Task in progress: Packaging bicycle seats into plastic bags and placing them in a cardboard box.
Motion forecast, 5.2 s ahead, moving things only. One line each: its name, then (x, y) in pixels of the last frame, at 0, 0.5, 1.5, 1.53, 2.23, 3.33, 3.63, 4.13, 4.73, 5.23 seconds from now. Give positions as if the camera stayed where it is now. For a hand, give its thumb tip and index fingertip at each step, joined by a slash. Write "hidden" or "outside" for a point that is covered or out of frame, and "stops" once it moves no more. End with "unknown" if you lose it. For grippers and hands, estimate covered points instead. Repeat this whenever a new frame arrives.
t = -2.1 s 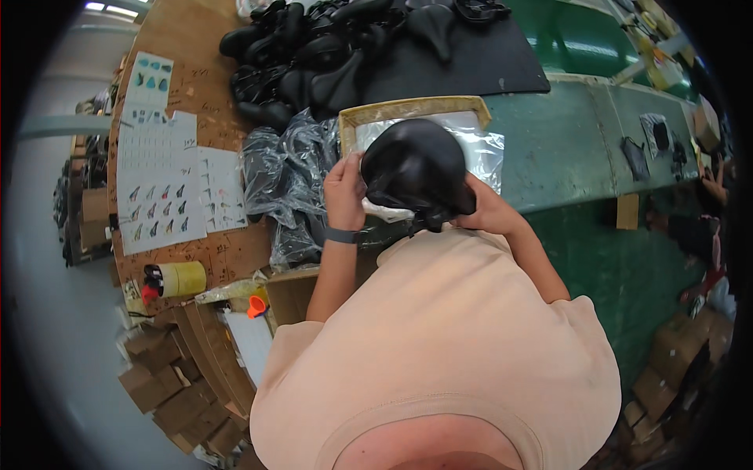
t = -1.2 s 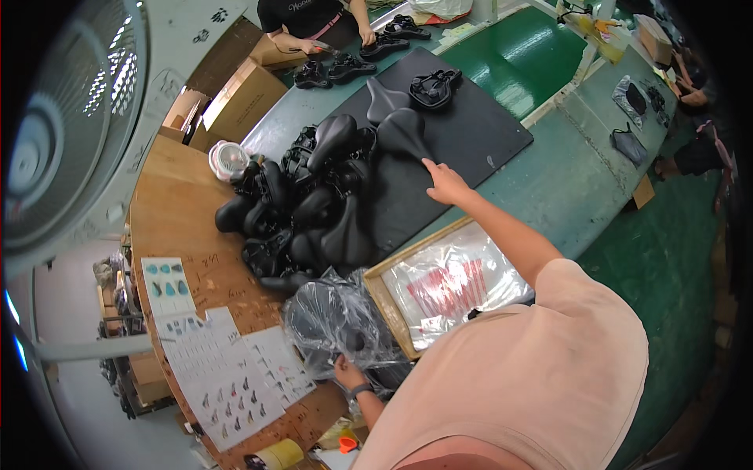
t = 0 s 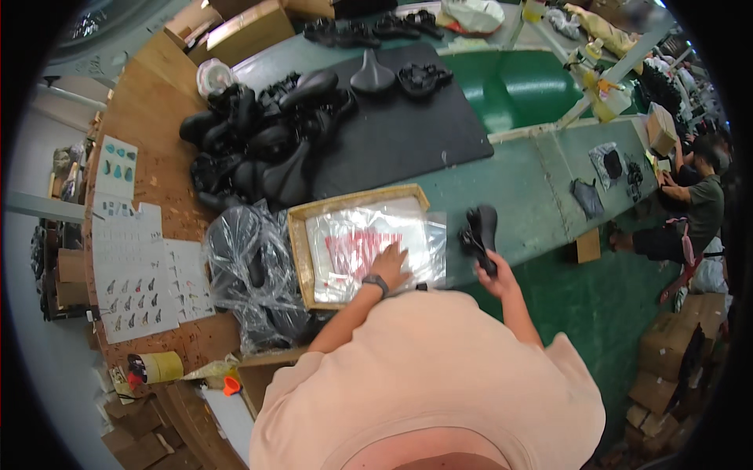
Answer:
black bicycle seat: (479, 235) (484, 255) (474, 245) (470, 242) (467, 255) (382, 237) (349, 274) (393, 207) (209, 198) (222, 230)
clear plastic bag: hidden hidden hidden hidden (366, 248) (343, 276) (335, 243) (382, 210) (211, 194) (221, 228)
left hand: (406, 272)/(403, 248) (419, 247)/(408, 245) (375, 262)/(378, 261) (377, 262)/(378, 261) (407, 266)/(410, 263) (297, 283)/(302, 283) (311, 264)/(319, 270) (359, 284)/(370, 268) (203, 216)/(215, 208) (215, 248)/(201, 254)
right hand: (488, 252)/(482, 254) (482, 271)/(481, 276) (469, 268)/(480, 260) (468, 269)/(478, 260) (468, 282)/(469, 271) (396, 298)/(383, 276) (378, 308)/(381, 257) (384, 259)/(404, 226) (401, 186)/(399, 178) (420, 107)/(430, 90)

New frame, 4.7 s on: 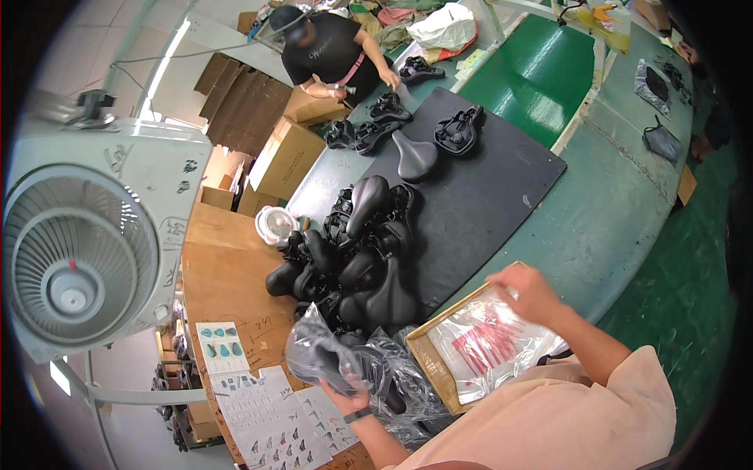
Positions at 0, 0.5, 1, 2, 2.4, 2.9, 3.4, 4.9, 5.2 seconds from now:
black bicycle seat: (320, 355) (346, 368) (354, 361) stops
clear plastic bag: (320, 350) (344, 367) (353, 362) stops
black bicycle seat: (458, 130) (458, 130) (475, 148) (574, 282) (584, 296) (567, 297) (605, 307) (598, 298) (580, 312)
left hand: (321, 375)/(330, 363) (346, 390)/(334, 397) (490, 328)/(485, 317) (512, 329)/(516, 327) (488, 347)/(494, 342) (527, 339)/(515, 333) (498, 346)/(500, 342) (465, 388)/(463, 384) (478, 383)/(477, 380)
right hand: (498, 288)/(493, 281) (470, 169)/(467, 146) (475, 169)/(477, 158) (593, 302)/(598, 275) (584, 319)/(581, 318) (583, 344)/(576, 330) (604, 342)/(607, 332) (602, 329)/(604, 318) (587, 357)/(583, 334)

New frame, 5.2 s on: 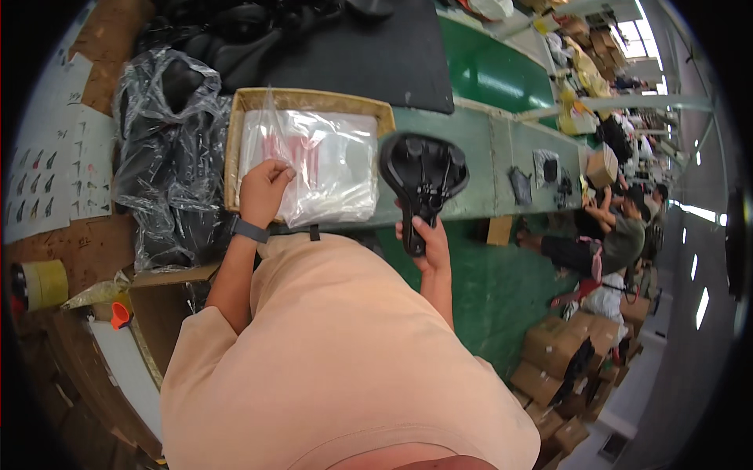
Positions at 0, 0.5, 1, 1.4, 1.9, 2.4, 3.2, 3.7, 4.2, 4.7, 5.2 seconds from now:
black bicycle seat: (422, 179) (425, 174) (438, 172) (370, 127) (356, 115) (360, 146) (338, 120) (315, 135) (154, 47) (121, 141) (121, 141)
clear plastic bag: (304, 159) (306, 161) (306, 161) (294, 159) (280, 157) (284, 155) (282, 173) (316, 136) (162, 49) (119, 141) (119, 141)
black bicycle seat: hidden hidden hidden hidden hidden hidden hidden hidden (335, 6) (335, 6) (380, 57)
left hand: (291, 172)/(289, 170) (275, 163)/(275, 144) (359, 178)/(353, 180) (327, 163)/(329, 166) (214, 173)/(218, 167) (309, 172)/(315, 171) (251, 171)/(261, 158) (322, 193)/(318, 193) (159, 104)/(171, 95) (223, 132)/(220, 132) (355, 169)/(347, 169)
right hand: (415, 216)/(414, 199) (419, 219)/(412, 193) (433, 201)/(423, 190) (382, 170)/(375, 157) (367, 164)/(355, 154) (373, 210)/(357, 188) (363, 182)/(344, 160) (339, 186)/(347, 138) (329, 124)/(312, 82) (383, 72)/(377, 45) (388, 126)/(400, 114)

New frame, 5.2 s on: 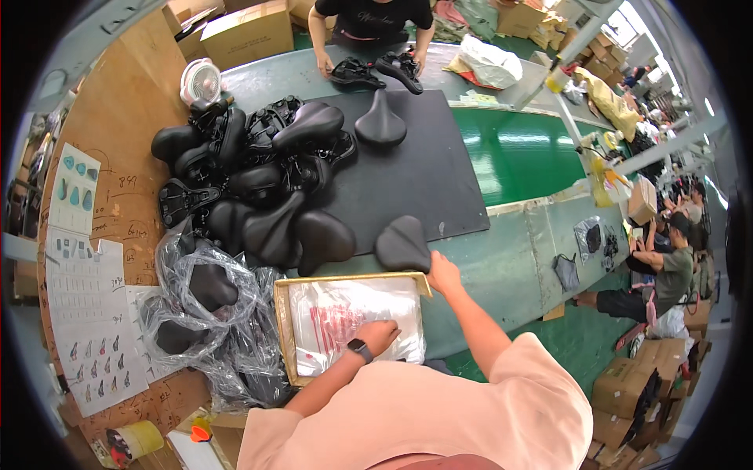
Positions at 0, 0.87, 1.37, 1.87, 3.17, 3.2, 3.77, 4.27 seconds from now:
black bicycle seat: (402, 244) (483, 377) (471, 365) (482, 384) (411, 397) (401, 400) (373, 366) (139, 287)
clear plastic bag: hidden hidden (364, 317) (362, 326) (329, 363) (325, 365) (381, 329) (138, 279)
left hand: (400, 332)/(393, 331) (405, 312)/(396, 310) (367, 319)/(363, 317) (358, 337)/(356, 339) (305, 347)/(313, 350) (308, 346)/(316, 347) (378, 406)/(368, 383) (159, 311)/(151, 302)
right hand: (426, 273)/(436, 257) (447, 363)/(443, 366) (438, 370)/(456, 358) (446, 383)/(441, 369) (406, 414)/(412, 387) (402, 412)/(413, 383) (386, 390)/(395, 361) (381, 374)/(376, 360)

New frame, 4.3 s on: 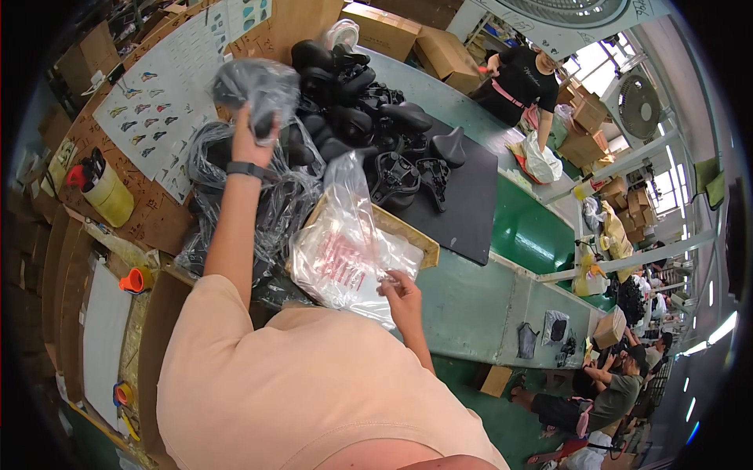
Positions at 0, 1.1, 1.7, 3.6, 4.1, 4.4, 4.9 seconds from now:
black bicycle seat: (256, 92) (245, 123) stops
clear plastic bag: (255, 89) (245, 123) stops
black bicycle seat: (394, 177) (395, 175) (447, 308) (448, 284) (407, 279) (396, 194) (301, 74)
clear plastic bag: hidden hidden (351, 262) (368, 286) (402, 280) (398, 200) (299, 73)
left hand: (259, 115)/(257, 107) (341, 271)/(345, 263) (358, 267)/(358, 258) (321, 252)/(325, 256) (380, 331)/(385, 326) (397, 246)/(398, 226) (366, 213)/(367, 208)
right hand: (386, 283)/(387, 271) (391, 180)/(393, 183) (463, 311)/(459, 310) (427, 335)/(411, 320) (397, 320)/(397, 303) (401, 322)/(419, 281) (425, 334)/(437, 314)

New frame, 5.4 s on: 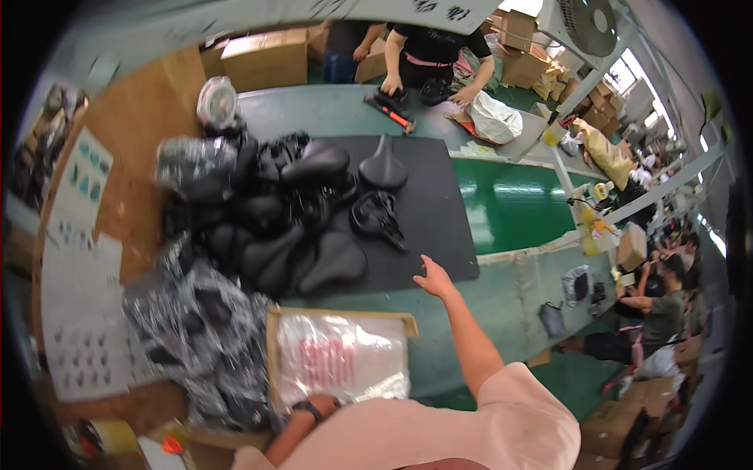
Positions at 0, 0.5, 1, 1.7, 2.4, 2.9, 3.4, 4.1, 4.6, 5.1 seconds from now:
black bicycle seat: (376, 217) (384, 231) (443, 368) (444, 400) (438, 407) (414, 411) (327, 415) (383, 390) (304, 275) (188, 234)
clear plastic bag: hidden hidden hidden (345, 364) (344, 374) (300, 411) (338, 453) (381, 404) (308, 276) (185, 232)
left hand: (341, 409)/(338, 407) (331, 360)/(329, 357) (350, 396)/(350, 380) (348, 401)/(346, 395) (341, 395)/(336, 389) (298, 438)/(305, 437) (324, 445)/(331, 440) (385, 459)/(384, 455) (317, 327)/(319, 311) (293, 318)/(290, 309)
right hand: (415, 278)/(424, 253) (388, 260)/(406, 247) (440, 390)/(454, 383) (439, 413)/(455, 411) (433, 409)/(426, 415) (420, 433)/(411, 424) (348, 436)/(342, 425) (396, 422)/(418, 384) (382, 364)/(381, 332) (319, 283)/(303, 271)

